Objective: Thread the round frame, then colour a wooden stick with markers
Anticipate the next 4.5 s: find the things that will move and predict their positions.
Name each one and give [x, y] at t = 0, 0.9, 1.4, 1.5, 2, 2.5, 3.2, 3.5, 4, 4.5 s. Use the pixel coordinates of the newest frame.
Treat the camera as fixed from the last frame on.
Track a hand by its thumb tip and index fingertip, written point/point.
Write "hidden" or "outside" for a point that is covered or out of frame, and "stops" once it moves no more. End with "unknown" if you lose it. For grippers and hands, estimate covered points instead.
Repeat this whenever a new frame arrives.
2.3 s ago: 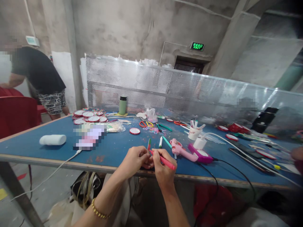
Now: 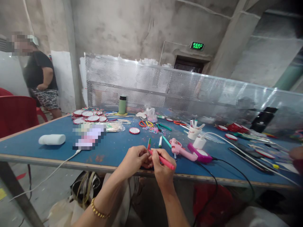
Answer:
pink marker: [163, 160] [165, 161] [167, 164] [166, 175] [192, 187] [176, 178] [163, 142] [162, 148] [161, 154] [160, 154]
wooden stick coloured green and pink: [149, 147] [149, 147] [146, 148] [145, 147] [146, 148] [145, 144] [144, 143] [145, 145] stops
left hand: [153, 154]/[148, 159] [153, 154]/[150, 159] [152, 149]/[148, 152] [152, 148]/[148, 152] [151, 150]/[148, 152] [150, 149]/[147, 153] [152, 146]/[149, 151] [152, 147]/[149, 154] [151, 149]/[149, 155] [152, 149]/[150, 155]
right hand: [155, 151]/[150, 153] [157, 150]/[153, 154] [158, 155]/[155, 155] [158, 165]/[154, 164] [189, 185]/[181, 171] [174, 173]/[170, 161] [157, 136]/[155, 135] [157, 141]/[153, 140] [156, 146]/[153, 148] [155, 148]/[151, 149]

